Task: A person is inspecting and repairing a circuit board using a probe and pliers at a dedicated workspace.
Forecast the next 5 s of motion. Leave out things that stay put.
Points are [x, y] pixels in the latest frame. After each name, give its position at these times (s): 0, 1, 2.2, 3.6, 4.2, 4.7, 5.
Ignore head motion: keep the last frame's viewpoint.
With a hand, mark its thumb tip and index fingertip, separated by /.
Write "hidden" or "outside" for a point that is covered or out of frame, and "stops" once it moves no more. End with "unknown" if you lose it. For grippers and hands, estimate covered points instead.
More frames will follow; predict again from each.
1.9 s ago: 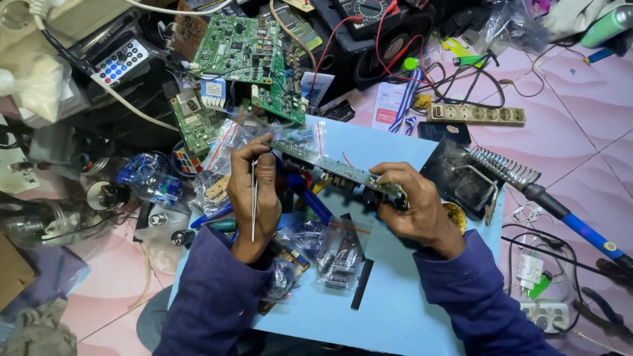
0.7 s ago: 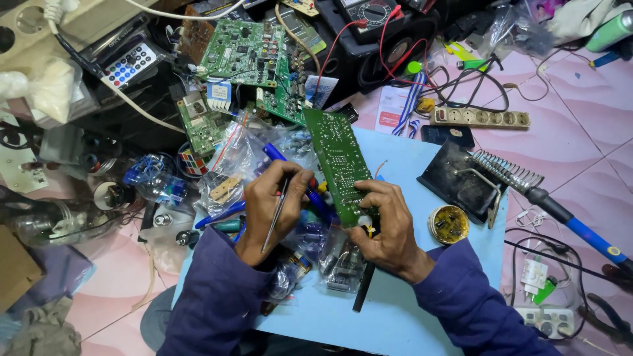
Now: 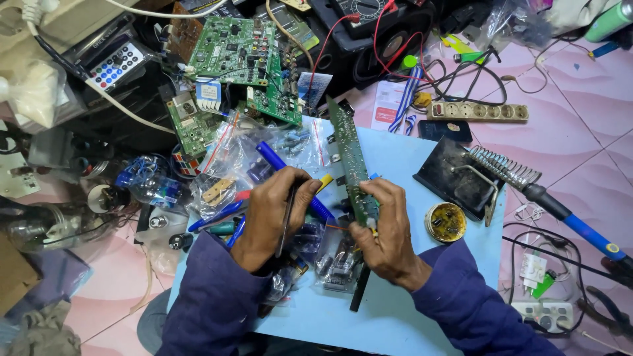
green rectangular circuit board: [351, 166] [352, 168] [338, 181] [344, 184] [342, 180] [349, 185] [358, 179]
blue and yellow desoldering pump: [295, 182] [295, 182] [295, 182] [295, 182] [295, 182] [296, 174] [313, 159]
left hand: [316, 181]/[310, 184] [327, 191]/[333, 177] [320, 203]/[325, 198] [317, 206]/[327, 202] [319, 201]/[328, 195] stops
right hand: [358, 225]/[362, 188] [351, 230]/[362, 185] [325, 249]/[331, 201] [326, 251]/[340, 206] [337, 253]/[347, 200] [353, 224]/[396, 161] [372, 215]/[404, 167]

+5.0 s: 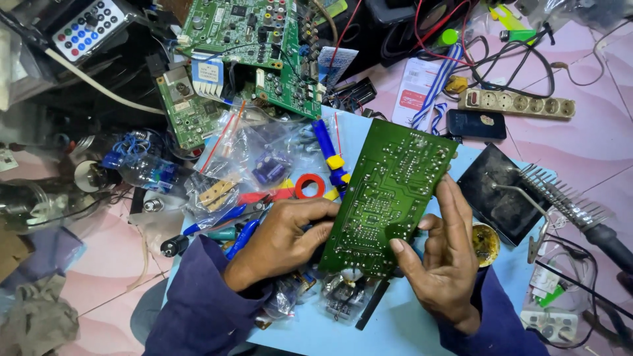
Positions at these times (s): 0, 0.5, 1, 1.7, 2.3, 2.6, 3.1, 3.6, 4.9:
green rectangular circuit board: [387, 198] [379, 195] [381, 195] [382, 195] [384, 196] [384, 195] [389, 198] [402, 207] [399, 213]
left hand: [339, 224]/[352, 214] [333, 217]/[352, 207] [334, 216]/[348, 208] [341, 219]/[354, 211] [344, 213]/[362, 207] [356, 230]/[370, 208] [359, 234]/[371, 207] [365, 246]/[377, 218] [367, 254]/[378, 224]
right hand: [398, 239]/[445, 189] [388, 234]/[433, 180] [389, 230]/[434, 177] [390, 222]/[433, 173] [384, 218]/[436, 168] [387, 214]/[422, 170] [391, 218]/[406, 194] [383, 228]/[389, 221] [379, 236]/[382, 232]

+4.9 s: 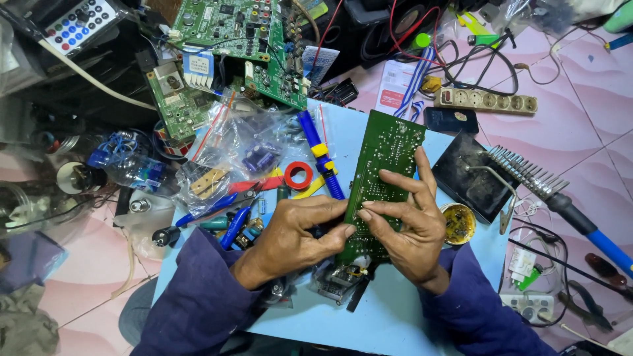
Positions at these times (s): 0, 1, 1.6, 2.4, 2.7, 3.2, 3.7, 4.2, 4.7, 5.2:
left hand: [354, 228]/[362, 199] [354, 228]/[363, 202] [354, 229]/[363, 203] [352, 227]/[361, 204] [354, 226]/[363, 203] [354, 225]/[364, 201] [348, 208]/[357, 185] [341, 208]/[351, 183] [347, 217]/[359, 191] [337, 212]/[348, 185]
right hand: [364, 212]/[366, 207] [363, 209]/[366, 205] [363, 206]/[365, 204] [362, 205]/[364, 202] [362, 204]/[364, 200] [362, 204]/[369, 203] [382, 191]/[442, 143] [395, 185]/[379, 157] [387, 209]/[366, 175] [403, 213]/[374, 170]

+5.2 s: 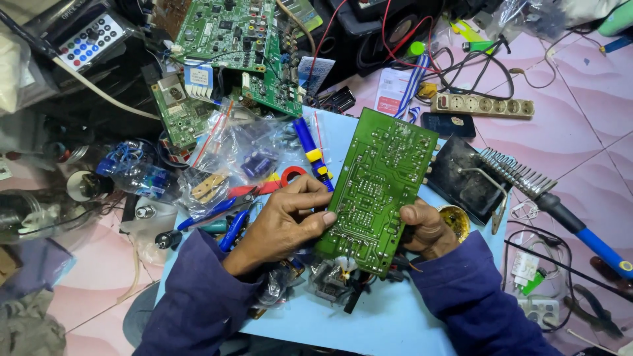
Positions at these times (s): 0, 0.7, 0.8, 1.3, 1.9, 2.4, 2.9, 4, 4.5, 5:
green rectangular circuit board: [377, 192] [376, 190] [376, 189] [376, 185] [441, 186] [399, 190] [382, 194] [367, 188] stops
metal tweezers: hidden hidden hidden hidden [363, 201] [341, 180] [321, 160] [274, 169] [266, 182] [277, 183]
left hand: [330, 216]/[341, 190] [333, 210]/[344, 187] [333, 208]/[345, 186] [328, 204]/[340, 181] [337, 211]/[339, 203] [350, 214]/[350, 209] [308, 188]/[326, 175] [271, 167]/[281, 151] [278, 186]/[288, 175] [310, 187]/[306, 184]
right hand: [394, 216]/[366, 175] [380, 215]/[357, 170] [376, 209]/[358, 174] [380, 210]/[364, 169] [460, 207]/[424, 196] [410, 211]/[386, 178] [392, 218]/[372, 186] [374, 212]/[359, 179] [375, 209]/[360, 178] [374, 211]/[362, 182]

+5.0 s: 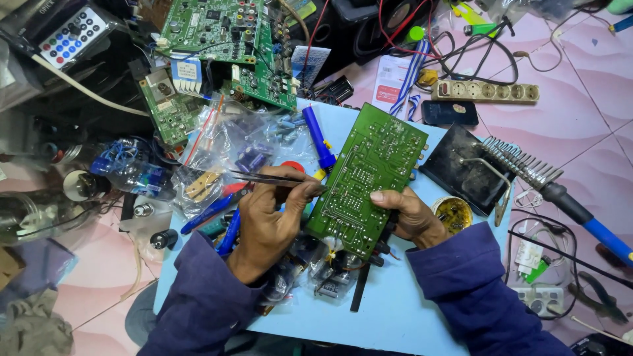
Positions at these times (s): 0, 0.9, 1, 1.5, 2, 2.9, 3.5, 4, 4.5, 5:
metal tweezers: [274, 179] [283, 192] [283, 193] [283, 192] [283, 191] [282, 189] [281, 189] [281, 189] [282, 190] [269, 184]
left hand: [308, 183]/[305, 179] [316, 184]/[315, 185] [316, 183]/[315, 184] [314, 183]/[312, 186] [314, 182]/[311, 186] [310, 178]/[308, 184] [309, 179]/[308, 186] [312, 178]/[311, 185] [316, 179]/[316, 187] [299, 174]/[303, 179]
right hand: [376, 204]/[364, 175] [368, 203]/[357, 173] [369, 204]/[358, 174] [368, 206]/[359, 180] [369, 210]/[362, 187] [358, 203]/[354, 196] [359, 203]/[352, 190] [359, 199]/[350, 183] [352, 200]/[350, 199] [375, 199]/[366, 180]

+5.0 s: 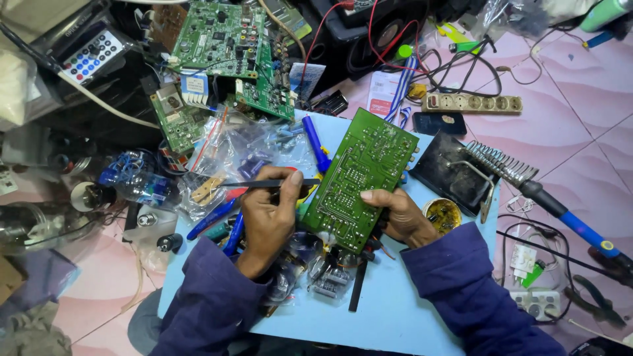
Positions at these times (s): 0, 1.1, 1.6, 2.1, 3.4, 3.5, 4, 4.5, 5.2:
metal tweezers: [269, 183] [304, 187] [308, 191] [309, 194] [314, 214] [315, 213] [319, 217] [314, 205] [312, 210]
left hand: [297, 174]/[300, 179] [325, 190]/[336, 185] [328, 197]/[331, 205] [331, 201]/[337, 191] [337, 204]/[343, 193] [335, 202]/[342, 193] [334, 201]/[342, 191] [332, 200]/[338, 190] [332, 193]/[344, 188]
right hand: [368, 202]/[360, 184] [360, 184]/[376, 160] [338, 261]/[350, 166] [335, 245]/[345, 189] [335, 255]/[355, 202] [336, 255]/[356, 202] [337, 255]/[357, 210] [334, 250]/[349, 196] [352, 201]/[362, 163]

